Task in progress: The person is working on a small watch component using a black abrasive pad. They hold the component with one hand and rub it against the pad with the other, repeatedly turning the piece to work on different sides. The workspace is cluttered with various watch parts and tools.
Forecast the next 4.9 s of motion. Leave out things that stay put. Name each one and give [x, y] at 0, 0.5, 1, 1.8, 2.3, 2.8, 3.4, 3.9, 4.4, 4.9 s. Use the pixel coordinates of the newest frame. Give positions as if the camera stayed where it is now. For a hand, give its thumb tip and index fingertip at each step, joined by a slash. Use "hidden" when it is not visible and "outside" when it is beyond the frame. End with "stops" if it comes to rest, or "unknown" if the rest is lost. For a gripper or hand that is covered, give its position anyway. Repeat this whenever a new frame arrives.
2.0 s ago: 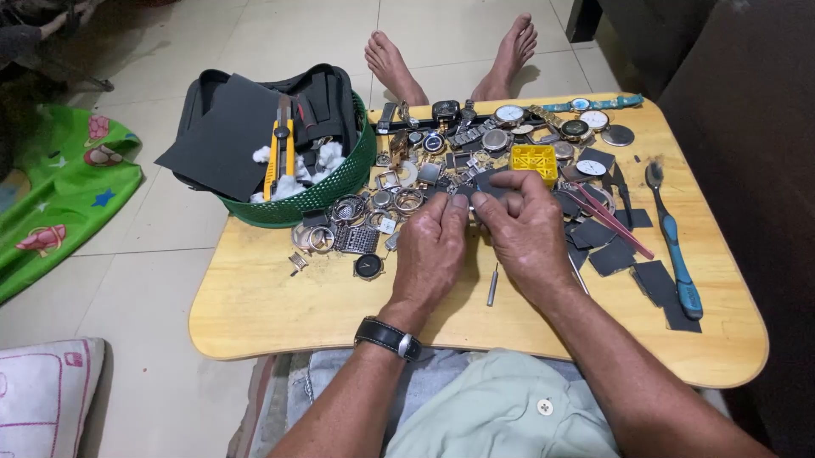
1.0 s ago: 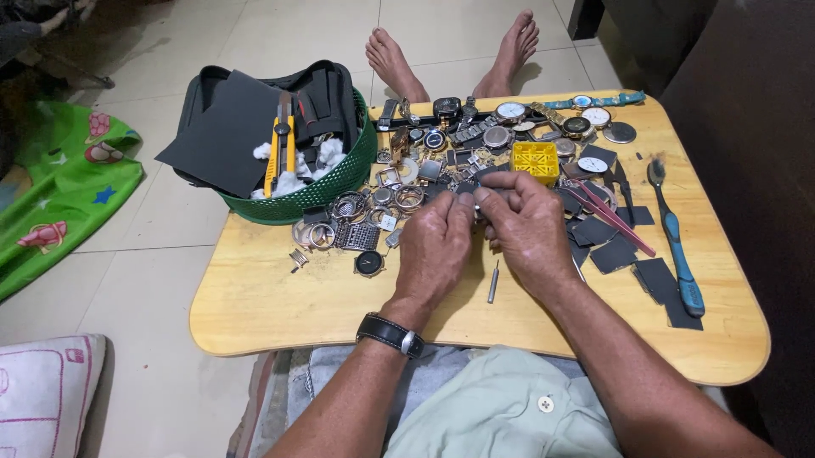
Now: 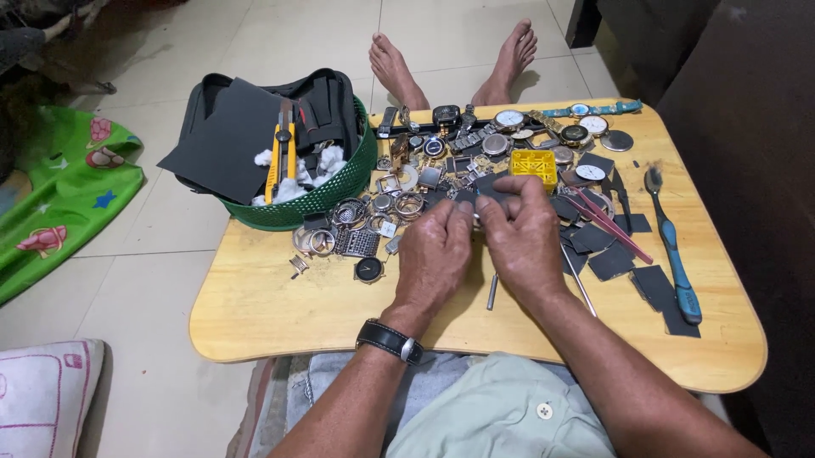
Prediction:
left hand: [459, 210]/[467, 234] [466, 212]/[472, 237] [459, 207]/[467, 232] [457, 208]/[469, 230] [459, 208]/[467, 229] [468, 214]/[476, 239] [463, 216]/[469, 240] [462, 212]/[470, 235] [454, 200]/[468, 224] [463, 215]/[482, 225]
right hand: [492, 201]/[501, 183] [487, 202]/[499, 182] [486, 203]/[498, 183] [487, 201]/[497, 182] [489, 201]/[500, 184] [489, 202]/[501, 185] [488, 208]/[500, 191] [489, 206]/[499, 187] [503, 188]/[517, 178] [491, 194]/[497, 185]

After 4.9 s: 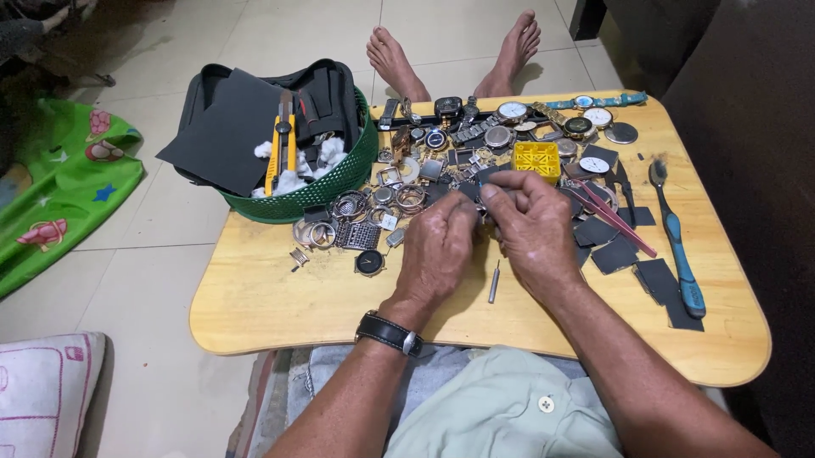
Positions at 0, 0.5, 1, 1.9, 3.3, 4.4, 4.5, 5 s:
left hand: [464, 211]/[483, 222] [464, 219]/[477, 232] [463, 213]/[478, 227] [454, 216]/[475, 221] [456, 219]/[473, 234] [479, 225]/[484, 239] [478, 223]/[488, 238] [469, 205]/[475, 241]

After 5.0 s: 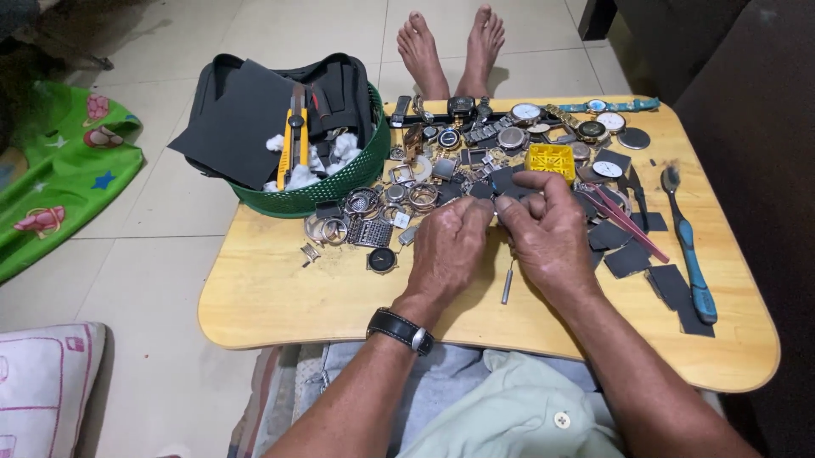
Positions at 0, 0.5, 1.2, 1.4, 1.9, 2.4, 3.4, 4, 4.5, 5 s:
left hand: [487, 202]/[490, 238] [478, 215]/[486, 242] [471, 207]/[477, 235] [471, 204]/[483, 232] [479, 208]/[488, 236] [497, 200]/[500, 233] [497, 226]/[502, 224] [497, 211]/[504, 235] [481, 197]/[494, 227] [476, 197]/[489, 227]
right hand: [507, 202]/[519, 177] [499, 207]/[512, 190] [499, 206]/[508, 190] [500, 205]/[506, 193] [505, 198]/[512, 185] [516, 190]/[520, 179] [507, 196]/[518, 177] [505, 195]/[515, 179] [503, 197]/[507, 187] [502, 197]/[502, 187]

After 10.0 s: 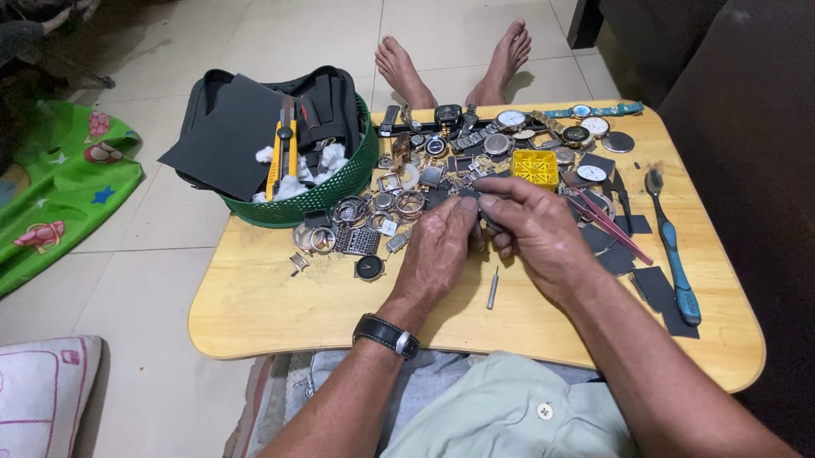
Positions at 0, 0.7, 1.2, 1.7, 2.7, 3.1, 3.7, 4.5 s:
right hand: [485, 200]/[480, 184] [487, 201]/[505, 195] [487, 197]/[498, 188] [482, 194]/[490, 187] [487, 194]/[495, 186] [481, 196]/[489, 189] [477, 190]/[477, 195] [478, 190]/[483, 213]

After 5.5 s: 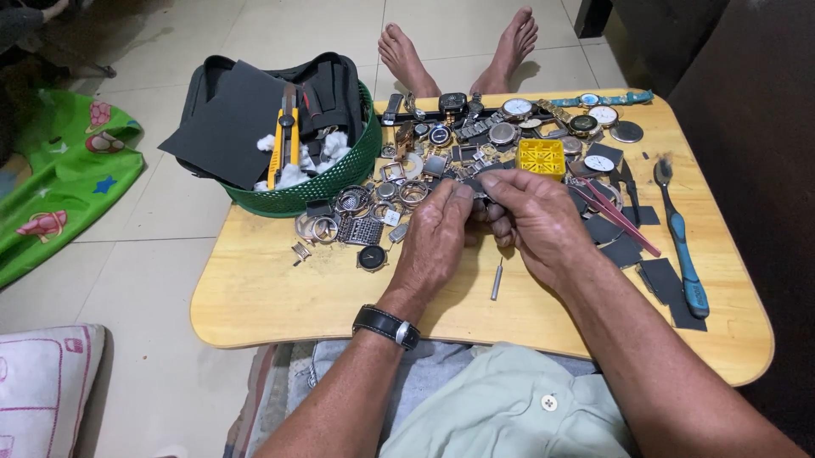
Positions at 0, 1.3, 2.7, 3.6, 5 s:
left hand: [461, 187]/[481, 208] [451, 199]/[471, 213] [457, 195]/[472, 209] stops

